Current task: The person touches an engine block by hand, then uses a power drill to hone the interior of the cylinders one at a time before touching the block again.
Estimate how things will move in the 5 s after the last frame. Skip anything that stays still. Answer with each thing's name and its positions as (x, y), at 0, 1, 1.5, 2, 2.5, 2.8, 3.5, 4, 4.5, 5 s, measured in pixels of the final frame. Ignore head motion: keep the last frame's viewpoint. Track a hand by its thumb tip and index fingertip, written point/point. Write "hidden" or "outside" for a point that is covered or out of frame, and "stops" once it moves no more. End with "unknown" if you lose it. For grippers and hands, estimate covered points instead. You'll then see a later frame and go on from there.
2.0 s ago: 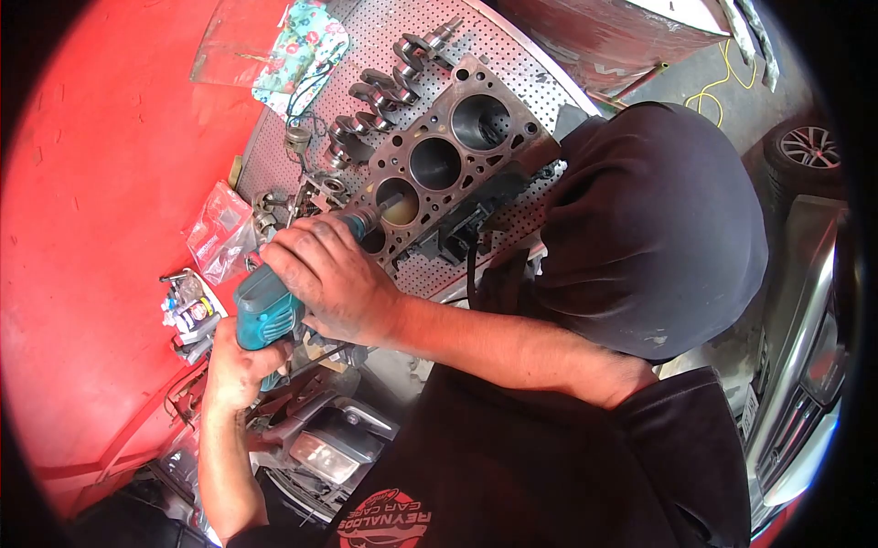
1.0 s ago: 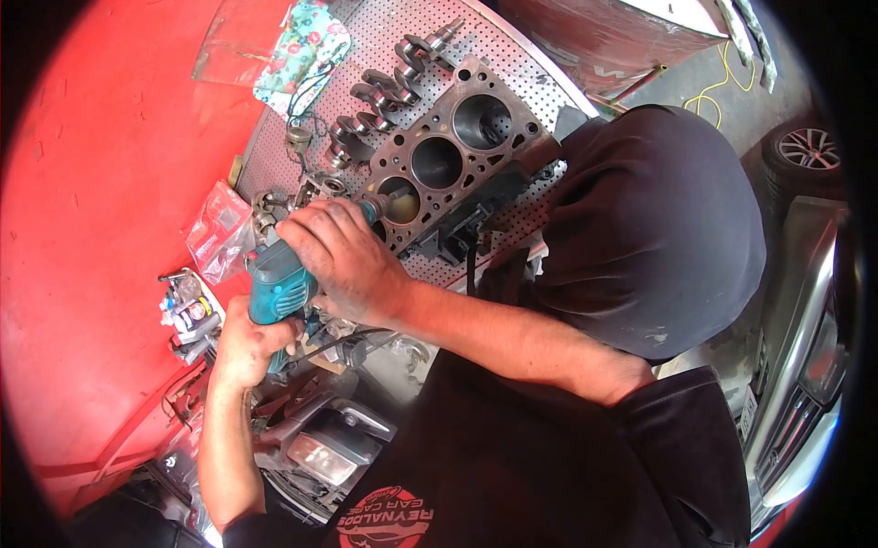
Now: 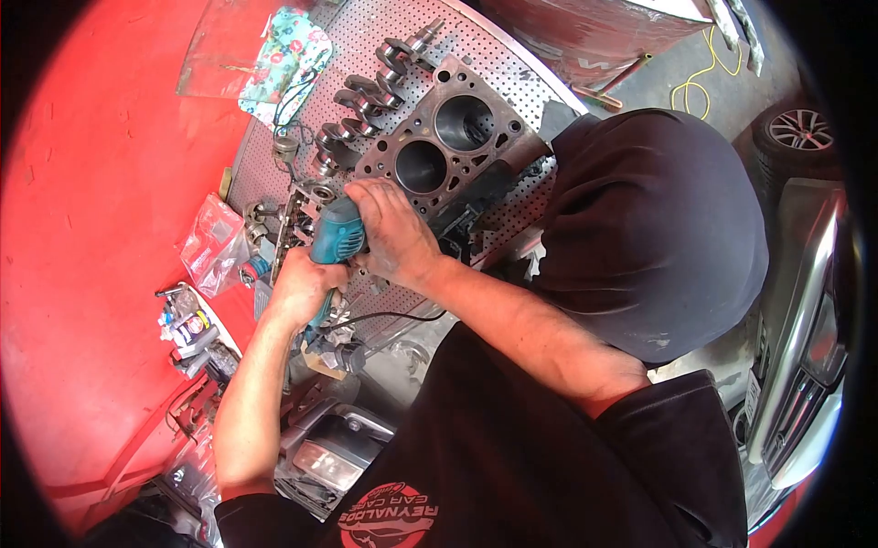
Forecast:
teal power drill with honing attachment: (342, 227) (315, 255) (287, 287) (262, 309) (283, 287) (289, 275) (286, 272) (330, 235) (345, 226) (322, 244)
left hand: (346, 274)/(350, 270) (319, 307)/(325, 297) (287, 349)/(289, 337) (266, 371)/(268, 352) (284, 347)/(286, 334) (290, 334)/(293, 324) (286, 329)/(290, 322) (332, 282)/(337, 278) (345, 272)/(345, 272) (323, 292)/(328, 285)
right hand: (361, 252)/(348, 187) (330, 271)/(311, 215) (301, 304)/(262, 252) (277, 317)/(233, 278) (297, 302)/(258, 249) (306, 291)/(269, 236) (303, 289)/(268, 231) (348, 258)/(334, 192) (359, 253)/(353, 186) (334, 260)/(320, 203)

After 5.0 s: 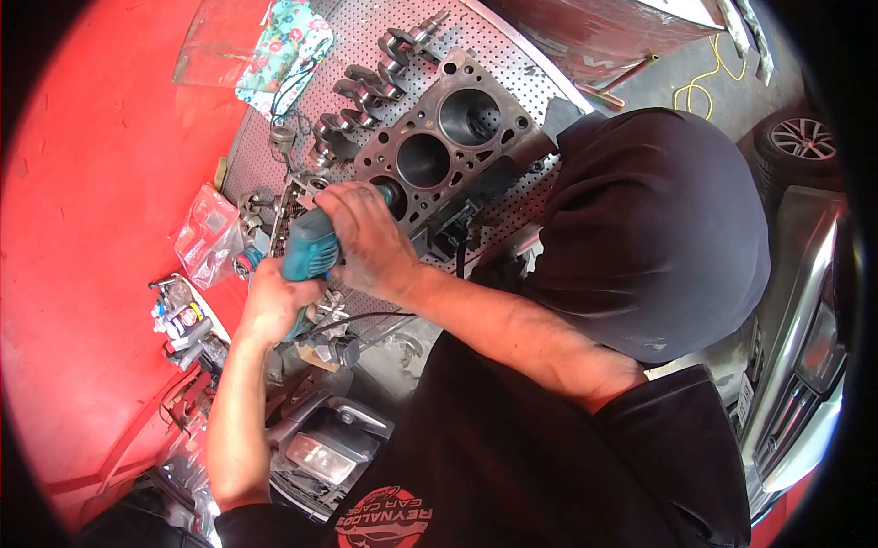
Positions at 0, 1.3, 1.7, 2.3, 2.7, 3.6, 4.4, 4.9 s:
teal power drill with honing attachment: (320, 238) (286, 286) (299, 269) (331, 237) (343, 220) (287, 274) (268, 295) (289, 270)
left hand: (319, 288)/(325, 281) (285, 344)/(286, 337) (298, 323)/(302, 317) (335, 283)/(338, 278) (344, 266)/(350, 261) (287, 334)/(289, 329) (271, 358)/(272, 351) (288, 330)/(292, 323)
right hand: (331, 255)/(319, 197) (301, 300)/(265, 246) (313, 284)/(287, 228) (352, 254)/(335, 194) (356, 246)/(351, 181) (302, 292)/(271, 233) (282, 309)/(243, 255) (305, 280)/(275, 226)

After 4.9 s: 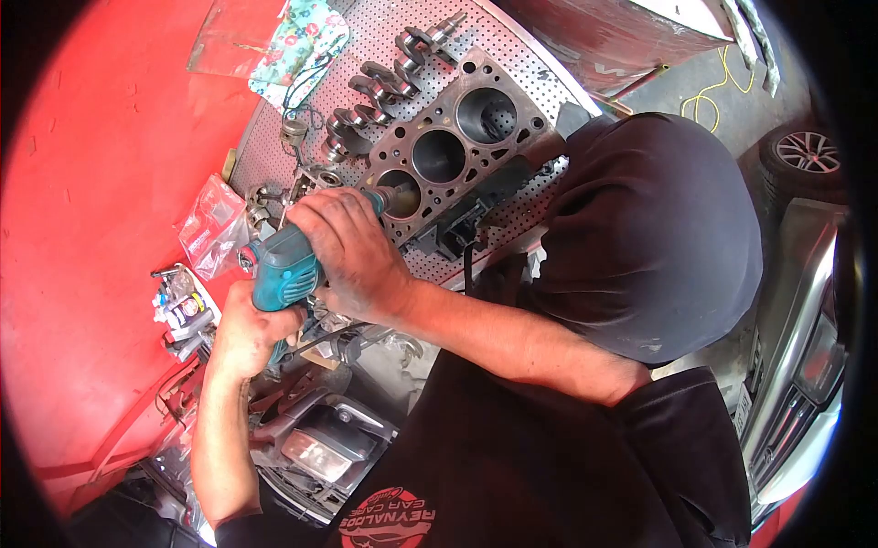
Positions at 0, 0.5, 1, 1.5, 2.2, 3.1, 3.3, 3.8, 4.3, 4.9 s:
teal power drill with honing attachment: (302, 256) (332, 230) (354, 212) (356, 212) (288, 288) (302, 261) (310, 256) (345, 229) (357, 216) (318, 250)
left hand: (298, 317)/(302, 310) (330, 281)/(335, 275) (356, 260)/(361, 256) (356, 257)/(361, 253) (289, 350)/(291, 337) (298, 326)/(303, 319) (308, 316)/(311, 310) (341, 277)/(343, 275) (359, 262)/(366, 254) (316, 303)/(322, 292)
right hand: (317, 268)/(292, 209) (346, 248)/(337, 185) (369, 238)/(368, 172) (369, 236)/(370, 171) (306, 299)/(266, 248) (314, 277)/(285, 219) (319, 272)/(296, 213) (359, 249)/(347, 183) (373, 241)/(367, 172) (331, 266)/(314, 205)

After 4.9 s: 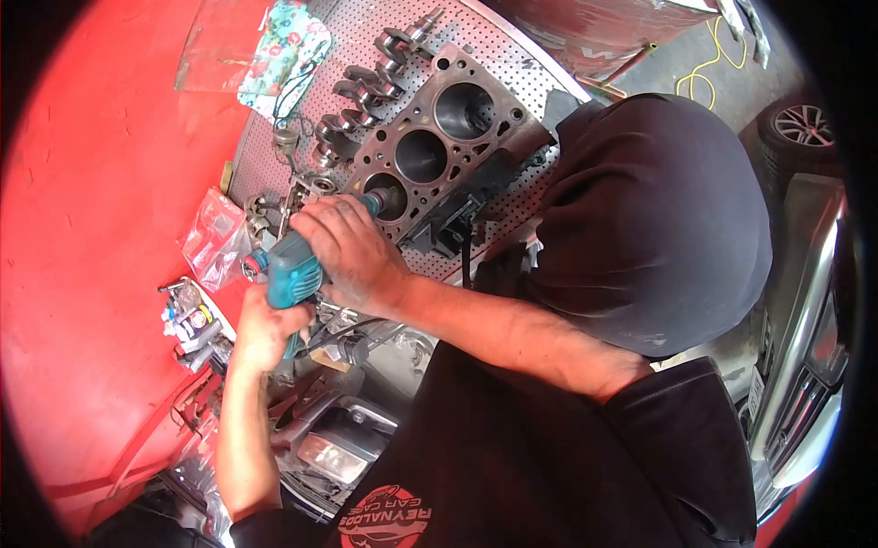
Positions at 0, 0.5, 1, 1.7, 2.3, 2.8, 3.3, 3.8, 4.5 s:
teal power drill with honing attachment: (306, 259) (260, 316) (278, 291) (315, 245) (339, 223) (342, 219) (283, 288) (267, 317) (304, 261)
left hand: (308, 310)/(314, 300) (263, 377)/(268, 347) (283, 348)/(287, 333) (317, 298)/(323, 290) (344, 267)/(350, 263) (347, 265)/(351, 261) (284, 345)/(287, 335) (270, 375)/(273, 352) (307, 314)/(311, 307)
right hand: (321, 273)/(297, 217) (268, 317)/(232, 279) (291, 296)/(254, 252) (329, 258)/(309, 206) (358, 240)/(344, 182) (357, 238)/(349, 180) (295, 299)/(264, 249) (272, 318)/(234, 279) (318, 275)/(290, 221)

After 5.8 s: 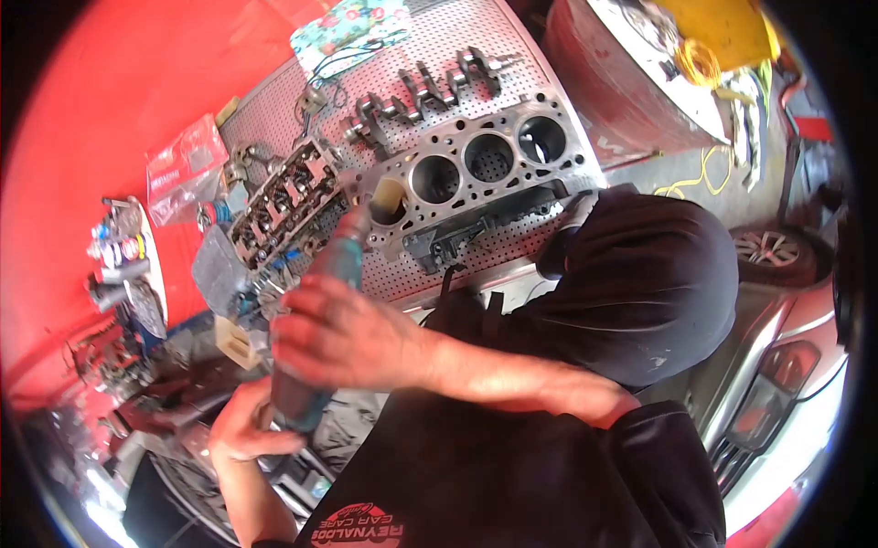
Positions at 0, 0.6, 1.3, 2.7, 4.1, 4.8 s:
teal power drill with honing attachment: (318, 329) (266, 389) (296, 398) (317, 408) (327, 409) (330, 409)
left hand: (301, 447)/(306, 383) (248, 415)/(275, 367) (276, 411)/(304, 372) (299, 418)/(328, 392) (310, 418)/(337, 392) (313, 419)/(340, 393)
right hand: (316, 356)/(277, 347) (295, 424)/(263, 436) (447, 163)/(458, 124) (461, 127)/(431, 153) (492, 148)/(459, 163) (463, 135)/(448, 149)

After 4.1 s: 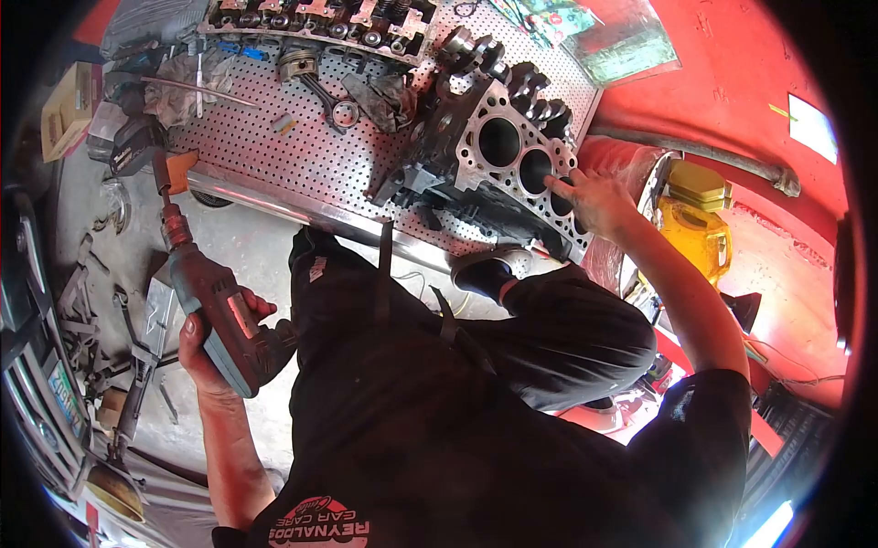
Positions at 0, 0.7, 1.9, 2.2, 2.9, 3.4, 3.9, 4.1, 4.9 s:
teal power drill with honing attachment: (217, 310) (215, 310) (217, 308) (217, 308) (228, 306) (536, 204) (699, 239) (685, 226) (647, 184)
left hand: (181, 315)/(241, 286) (182, 318)/(239, 289) (183, 313)/(238, 287) (185, 313)/(238, 286) (192, 308)/(249, 280) (511, 125)/(475, 62) (683, 364)/(646, 207) (678, 308)/(649, 200) (656, 220)/(640, 196)
right hand: (586, 204)/(548, 179) (577, 176)/(549, 163) (579, 188)/(549, 167) (572, 184)/(564, 151) (590, 169)/(607, 130) (579, 242)/(649, 234) (716, 255)/(732, 249) (679, 224)/(707, 227) (609, 164)/(662, 194)

